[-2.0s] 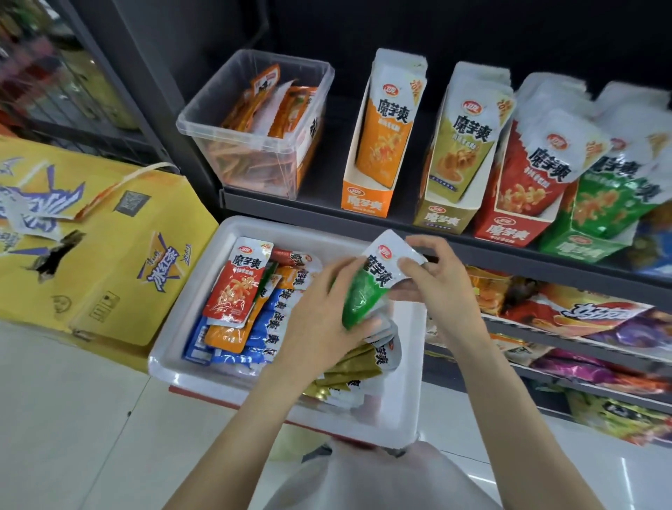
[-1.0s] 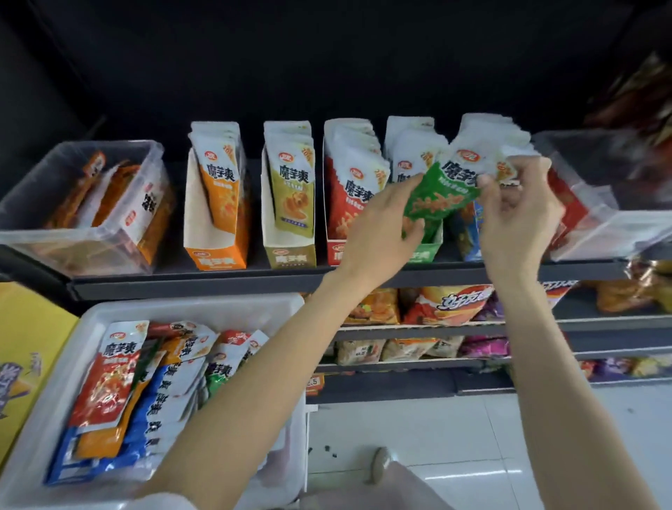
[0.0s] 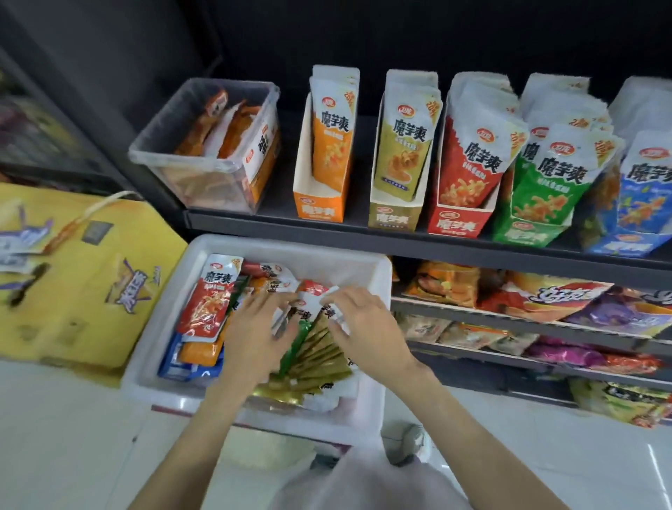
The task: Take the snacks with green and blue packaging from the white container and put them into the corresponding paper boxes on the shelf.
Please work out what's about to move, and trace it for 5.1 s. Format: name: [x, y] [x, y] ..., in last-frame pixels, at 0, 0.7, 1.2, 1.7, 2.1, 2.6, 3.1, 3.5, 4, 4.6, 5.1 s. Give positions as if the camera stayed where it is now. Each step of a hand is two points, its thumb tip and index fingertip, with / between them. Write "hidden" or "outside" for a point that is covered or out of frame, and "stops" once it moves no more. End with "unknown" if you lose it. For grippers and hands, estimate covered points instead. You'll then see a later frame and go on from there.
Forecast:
blue snack packet: [253, 321] [261, 322] [271, 310] [353, 289] [575, 260] outside [652, 189] outside stops
blue snack packet: hidden hidden hidden hidden [256, 317] [256, 317] [256, 317] [256, 317] [256, 317] [261, 305] [377, 287]
left hand: [296, 313]/[293, 302] [263, 322]/[261, 308] [281, 316]/[280, 299] [329, 276]/[332, 276] [527, 241]/[531, 225] [618, 238]/[616, 218] [603, 244]/[621, 221] [503, 231]/[510, 229] [245, 350]/[244, 329] [253, 310]/[253, 294] [360, 294]/[360, 285]
right hand: [331, 317]/[323, 301] [297, 321]/[284, 323] [285, 295]/[289, 292] [376, 260]/[384, 255] [598, 262]/[610, 241] outside outside [565, 257]/[565, 240] [297, 318]/[285, 309] [265, 257]/[270, 259] [390, 274]/[411, 256]

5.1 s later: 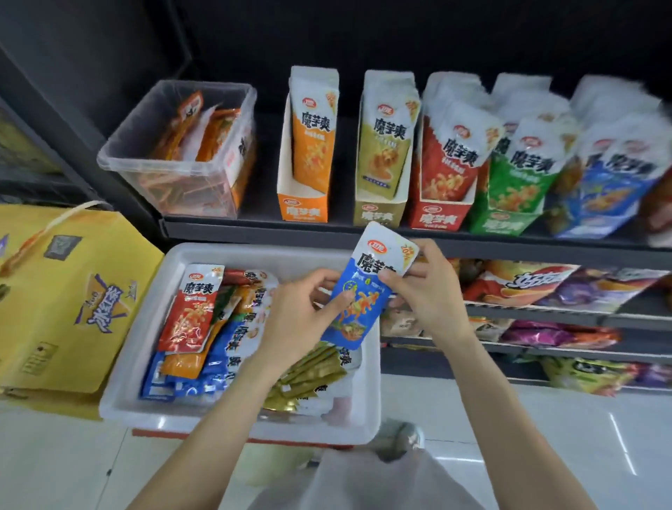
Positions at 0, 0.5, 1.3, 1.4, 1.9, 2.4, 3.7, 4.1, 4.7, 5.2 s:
blue snack packet: [368, 284] outside [610, 167] [616, 167] [612, 167] [612, 167] [612, 167] [612, 167] [612, 167] hidden
blue snack packet: [233, 342] [233, 342] [233, 342] [233, 342] [233, 342] [236, 347] [497, 291] outside [607, 175] [619, 167]
left hand: [351, 292]/[350, 282] [561, 252]/[567, 232] [591, 219]/[589, 174] [596, 224]/[594, 175] [371, 288]/[376, 279] [235, 368]/[230, 334] [483, 263]/[475, 228] [599, 224]/[591, 202] [582, 225]/[591, 201] [435, 259]/[432, 255]
right hand: [378, 269]/[398, 251] outside [613, 171]/[655, 162] [630, 179]/[669, 182] [414, 277]/[411, 259] [272, 323]/[243, 317] [510, 285]/[507, 276] outside [635, 178]/[658, 179] [475, 273]/[472, 266]

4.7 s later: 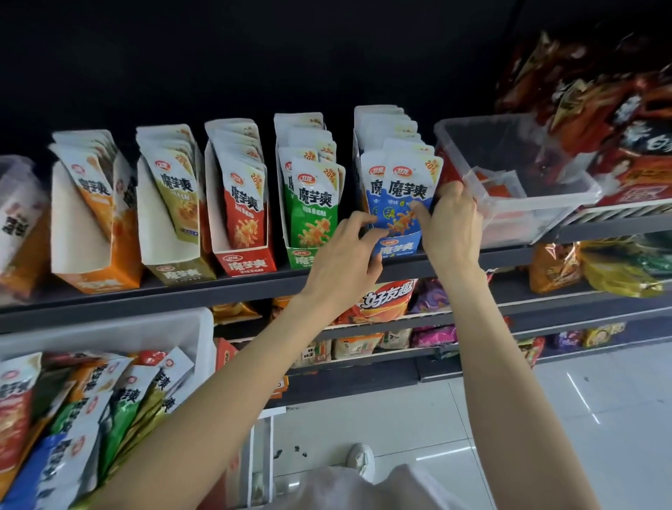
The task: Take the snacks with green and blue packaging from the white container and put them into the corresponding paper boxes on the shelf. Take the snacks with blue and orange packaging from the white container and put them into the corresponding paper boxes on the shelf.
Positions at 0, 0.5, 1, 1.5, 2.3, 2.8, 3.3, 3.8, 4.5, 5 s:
blue snack packet: [404, 195] [384, 194] [384, 194] [384, 194] [384, 194] [384, 194] [384, 194] [384, 194] hidden hidden
blue snack packet: [52, 463] [52, 463] [52, 463] [12, 484] [88, 392] [286, 312] [426, 179] [407, 196] [382, 197] [382, 197]
blue snack packet: hidden hidden hidden hidden hidden [68, 465] [68, 465] [68, 465] [68, 465] [82, 454]
left hand: [378, 250]/[384, 224] [200, 324]/[210, 316] [93, 458]/[75, 427] [21, 441]/[23, 429] [78, 365]/[64, 349] [234, 306]/[235, 280] [374, 241]/[377, 224] [367, 252]/[380, 234] [179, 312]/[189, 306] [98, 473]/[88, 424]
right hand: [418, 197]/[441, 194] [266, 324]/[263, 317] [116, 415]/[105, 388] [84, 420]/[76, 392] [112, 362]/[114, 352] [314, 295]/[312, 274] [455, 163]/[456, 158] [423, 185]/[439, 190] [292, 297]/[287, 293] [124, 432]/[110, 400]

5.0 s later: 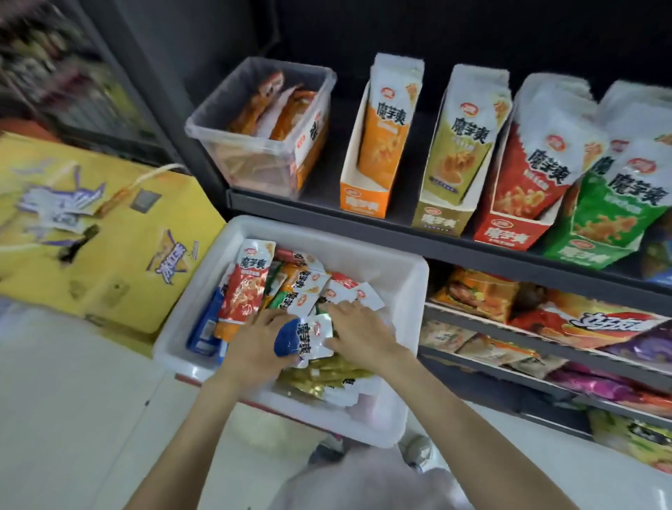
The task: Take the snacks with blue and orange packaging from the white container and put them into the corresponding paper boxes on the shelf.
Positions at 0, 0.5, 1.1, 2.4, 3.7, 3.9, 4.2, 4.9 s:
blue snack packet: [297, 336] [296, 352] [298, 315] outside outside stops
blue snack packet: hidden hidden hidden [262, 347] [262, 347] [272, 351] [287, 357] [335, 272]
left hand: [300, 356]/[296, 315] [306, 369]/[301, 319] [305, 327]/[309, 311] outside [383, 292]/[384, 282] [314, 342]/[308, 318] [291, 365]/[306, 328] [326, 260]/[315, 258]
right hand: [330, 335]/[320, 304] [315, 339]/[313, 338] [325, 295]/[325, 300] outside [431, 314]/[428, 296] [353, 328]/[342, 311] [333, 341]/[320, 318] [325, 296]/[340, 269]

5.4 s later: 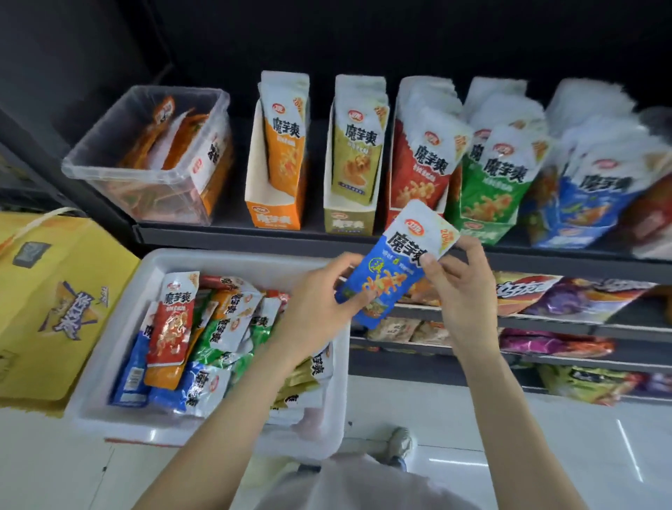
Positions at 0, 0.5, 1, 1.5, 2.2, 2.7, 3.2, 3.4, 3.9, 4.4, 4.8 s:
blue snack packet: [397, 263] outside [618, 185] [615, 195] stops
orange snack packet: [233, 310] [233, 310] [233, 310] [233, 310] [233, 310] [232, 314] [248, 274] [243, 268] [319, 273] [327, 89] [277, 152]
left hand: [379, 291]/[374, 268] [559, 231]/[568, 195] [557, 216]/[557, 210] [507, 242]/[502, 234] [238, 345]/[223, 317] [243, 345]/[238, 318] [261, 325]/[231, 258] [232, 276]/[234, 262] [315, 274]/[315, 258] [269, 203]/[267, 181] [274, 204]/[265, 205]
right hand: [424, 252]/[438, 241] outside [637, 178]/[639, 176] [581, 237]/[600, 238] [270, 313]/[262, 292] [263, 309]/[258, 316] [273, 247]/[272, 240] [296, 224]/[279, 219] [333, 256]/[333, 238] [360, 71]/[365, 67] [272, 116]/[271, 95]

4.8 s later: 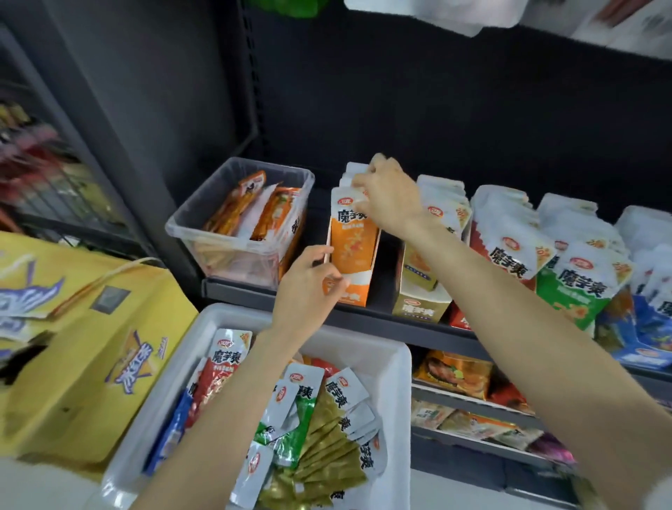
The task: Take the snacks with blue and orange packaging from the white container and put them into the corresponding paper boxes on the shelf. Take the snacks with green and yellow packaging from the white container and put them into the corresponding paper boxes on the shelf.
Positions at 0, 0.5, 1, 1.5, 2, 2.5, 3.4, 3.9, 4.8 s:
green snack packet: [275, 412] [275, 412] [264, 418] [271, 403] [339, 376] outside [556, 278] [560, 285] [560, 285]
green snack packet: hidden hidden hidden hidden hidden [267, 411] [267, 411] [267, 411] [276, 385]
left hand: [347, 281]/[337, 280] [344, 281]/[342, 262] [270, 439]/[265, 391] [275, 405]/[277, 384] [328, 372]/[326, 371] [503, 329]/[505, 307] [550, 344]/[556, 322] [372, 347]/[375, 340] [267, 377]/[268, 368]
right hand: [355, 201]/[356, 182] [365, 241]/[376, 212] [309, 398]/[275, 381] [297, 382]/[295, 382] [360, 353]/[362, 346] outside [570, 258]/[591, 234] [422, 368]/[415, 356] [303, 347]/[306, 350]

